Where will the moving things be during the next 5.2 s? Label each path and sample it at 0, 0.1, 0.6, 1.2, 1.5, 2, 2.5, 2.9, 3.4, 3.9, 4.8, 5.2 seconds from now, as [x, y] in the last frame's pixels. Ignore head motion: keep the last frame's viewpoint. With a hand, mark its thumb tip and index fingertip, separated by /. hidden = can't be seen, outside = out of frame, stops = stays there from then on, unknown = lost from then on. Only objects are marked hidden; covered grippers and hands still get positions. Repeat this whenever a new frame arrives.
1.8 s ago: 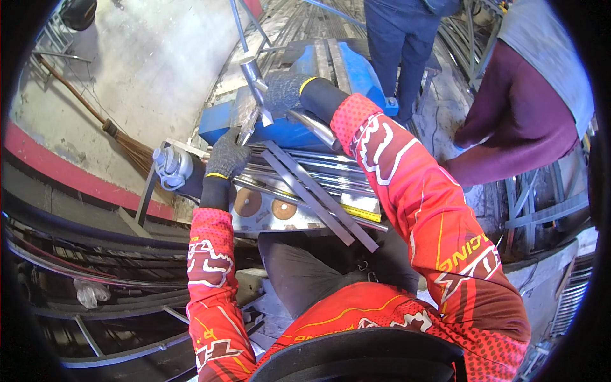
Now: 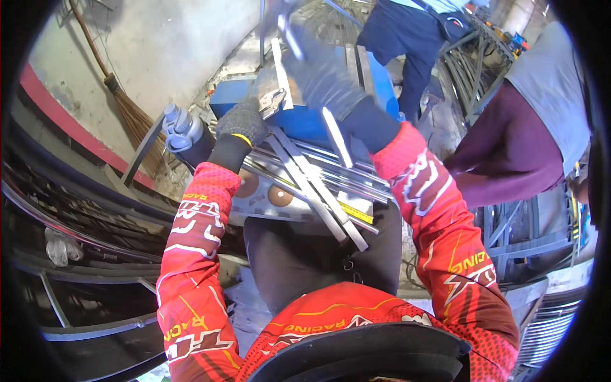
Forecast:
steel hammer with tubular handle: [307, 78] [310, 107] [302, 86] [318, 87] [314, 87] [313, 90] [308, 94] [306, 93] [306, 91] [311, 89] [307, 90] [303, 93]
locking pliers: [268, 103] [259, 106] [262, 109] [263, 98] [265, 124] [273, 116] [262, 113] [253, 106] stops
flat metal bar: [282, 74] [272, 78] [275, 82] [281, 72] [280, 95] [278, 92] [281, 93] [282, 91] [283, 92] [281, 89] [279, 90] [275, 93]
left hand: [254, 122]/[251, 109] [249, 119]/[246, 106] [258, 130]/[249, 116] [284, 108]/[272, 102] [289, 139]/[276, 129] [295, 130]/[284, 120] [280, 130]/[274, 119] [250, 125]/[244, 115] stops
right hand: [283, 70]/[283, 41] [288, 99]/[286, 82] [286, 88]/[283, 82] [301, 92]/[293, 78] [296, 90]/[291, 78] [297, 90]/[293, 83] [293, 91]/[289, 86] [294, 92]/[290, 90] [295, 93]/[292, 89] [296, 86]/[290, 86] [292, 89]/[287, 88] [294, 86]/[293, 87]

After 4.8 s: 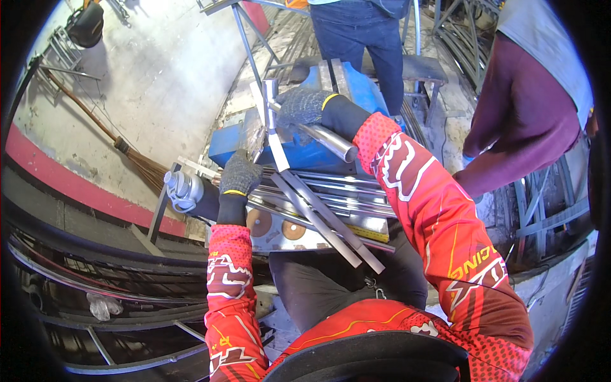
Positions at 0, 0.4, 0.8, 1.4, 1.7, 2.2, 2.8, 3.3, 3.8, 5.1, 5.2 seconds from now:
steel hammer with tubular handle: [298, 120] [302, 119] [301, 119] [304, 119] [289, 78] [298, 121] [305, 117] stops
locking pliers: [254, 144] [257, 142] [257, 142] [258, 142] [263, 141] [263, 139] [267, 152] [277, 172] [262, 147] stops
flat metal bar: [270, 128] [274, 126] [273, 126] [271, 125] [274, 124] [276, 128] [270, 123] [283, 146] stops
left hand: [254, 165]/[246, 158] [257, 163]/[250, 155] [255, 164]/[248, 155] [254, 163]/[245, 154] [259, 161]/[249, 150] [256, 157]/[248, 149] [287, 156]/[280, 155] [301, 185]/[293, 179] [262, 165]/[253, 155] stops
right hand: [282, 124]/[279, 123] [290, 114]/[291, 114] [287, 119]/[292, 118] [282, 116]/[280, 110] [256, 69]/[246, 50] [278, 122]/[269, 112] [286, 121]/[284, 113] [290, 120]/[289, 114] [292, 122]/[283, 112] [290, 123]/[286, 117] [290, 123]/[286, 117]

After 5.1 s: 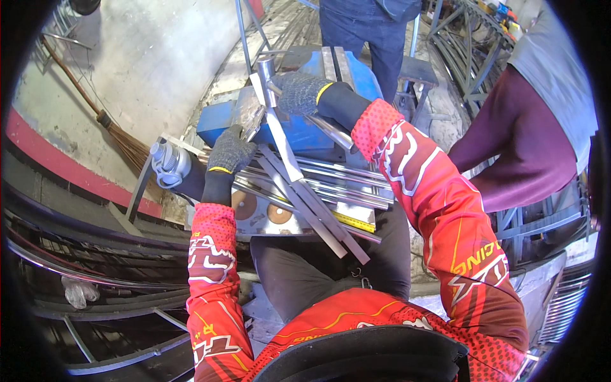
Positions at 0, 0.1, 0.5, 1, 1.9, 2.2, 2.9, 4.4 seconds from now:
steel hammer with tubular handle: [299, 106] [299, 105] [298, 106] [298, 56] [295, 112] [297, 106] [302, 104] [297, 107]
locking pliers: [251, 124] [251, 124] [251, 124] [256, 120] [257, 127] [267, 140] [278, 161] [252, 124]
flat metal bar: [277, 129] [277, 128] [277, 128] [277, 126] [281, 125] [278, 127] [290, 146] [286, 149]
left hand: [252, 144]/[241, 135] [252, 144]/[240, 133] [250, 144]/[239, 132] [252, 142]/[240, 130] [258, 145]/[247, 139] [290, 147]/[285, 147] [305, 174]/[298, 170] [251, 143]/[241, 135]
right hand: [285, 105]/[280, 98] [284, 105]/[280, 98] [285, 105]/[279, 96] [270, 43]/[264, 25] [271, 111]/[272, 101] [277, 109]/[273, 95] [281, 104]/[281, 99] [285, 110]/[284, 103]

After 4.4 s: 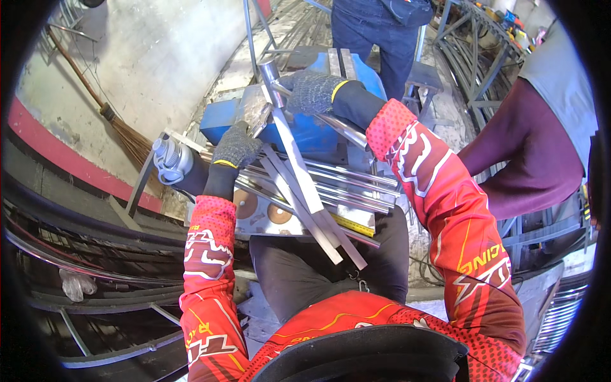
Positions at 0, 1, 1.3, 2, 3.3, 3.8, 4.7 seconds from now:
steel hammer with tubular handle: [305, 107] [315, 86] [316, 44] [305, 101] [306, 111] stops
locking pliers: [258, 122] [264, 117] [268, 114] [262, 117] [243, 107] [251, 108] [256, 106]
flat metal bar: [291, 148] [296, 145] [301, 145] [301, 143] [302, 157] stops
left hand: [256, 141]/[246, 132] [255, 137]/[247, 126] [257, 132]/[252, 124] [259, 138]/[249, 131] [241, 124]/[235, 110] [248, 124]/[238, 111] [252, 120]/[243, 109]
right hand: [292, 109]/[291, 102] [296, 80]/[288, 61] [266, 19]/outside [290, 105]/[283, 90] [291, 110]/[289, 105] [290, 113]/[289, 110] [292, 114]/[284, 100]

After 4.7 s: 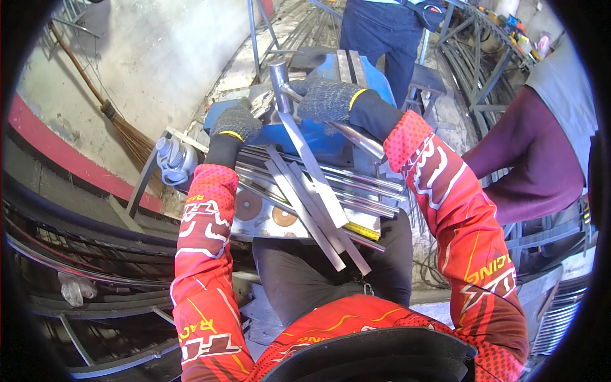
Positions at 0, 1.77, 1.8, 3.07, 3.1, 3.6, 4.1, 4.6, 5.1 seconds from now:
steel hammer with tubular handle: [318, 112] [295, 97] [305, 96] [347, 95] [350, 91] [357, 95] [401, 122] [386, 114] [370, 102]
locking pliers: [261, 106] [257, 113] [264, 109] [285, 202] [283, 214] [287, 202] [316, 273] [316, 258] [304, 280]
flat metal bar: [309, 162] [306, 153] [309, 149] [298, 190] [293, 196] stops
flat metal bar: [305, 216] [305, 216] [305, 216] [305, 216] [305, 216] [306, 238] [306, 258] stops
left hand: [257, 120]/[247, 109] [260, 115]/[250, 105] [260, 114]/[249, 102] [318, 216]/[304, 202] [315, 227]/[300, 212] [304, 211]/[299, 211] [306, 275]/[303, 269] [311, 261]/[308, 262] [303, 291]/[292, 278]
right hand: [301, 115]/[292, 101] [279, 94]/[278, 79] [282, 93]/[281, 81] [322, 92]/[314, 69] [325, 88]/[318, 64] [336, 97]/[323, 73] [344, 84]/[335, 63] [351, 77]/[342, 57] [342, 84]/[334, 62]

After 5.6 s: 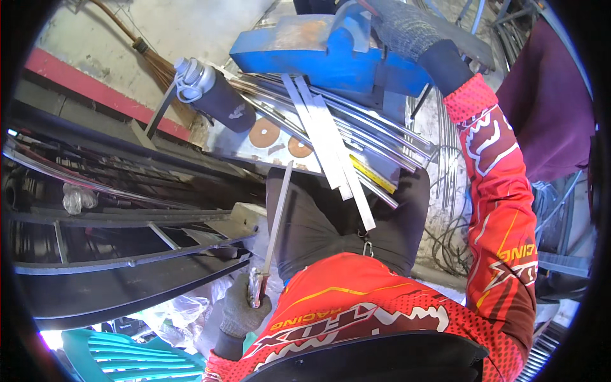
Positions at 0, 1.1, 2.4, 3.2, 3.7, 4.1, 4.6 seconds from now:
steel hammer with tubular handle: [387, 27] [399, 24] [291, 166] [281, 187] [280, 189] stops
locking pliers: [257, 287] [283, 150] [264, 213] [254, 184] stops
flat metal bar: [313, 133] [313, 133] [313, 133] [313, 133] [311, 126] [310, 123] [305, 122]
flat metal bar: [346, 164] [346, 164] [346, 164] [346, 166] [335, 151] [333, 143] [328, 147]
flat metal bar: [324, 138] [324, 138] [324, 138] [324, 138] [321, 128] [317, 119] [309, 120]
left hand: [266, 297]/[259, 280] [296, 160]/[284, 154] [278, 220]/[272, 217] [283, 180]/[275, 179] [283, 183]/[275, 179] [283, 184]/[273, 179] [279, 183]/[270, 178]
right hand: [382, 24]/outside [385, 25]/outside [291, 167]/[272, 144] [341, 167]/[351, 137] [327, 163]/[332, 124] [333, 152]/[332, 124] [323, 151]/[318, 118]

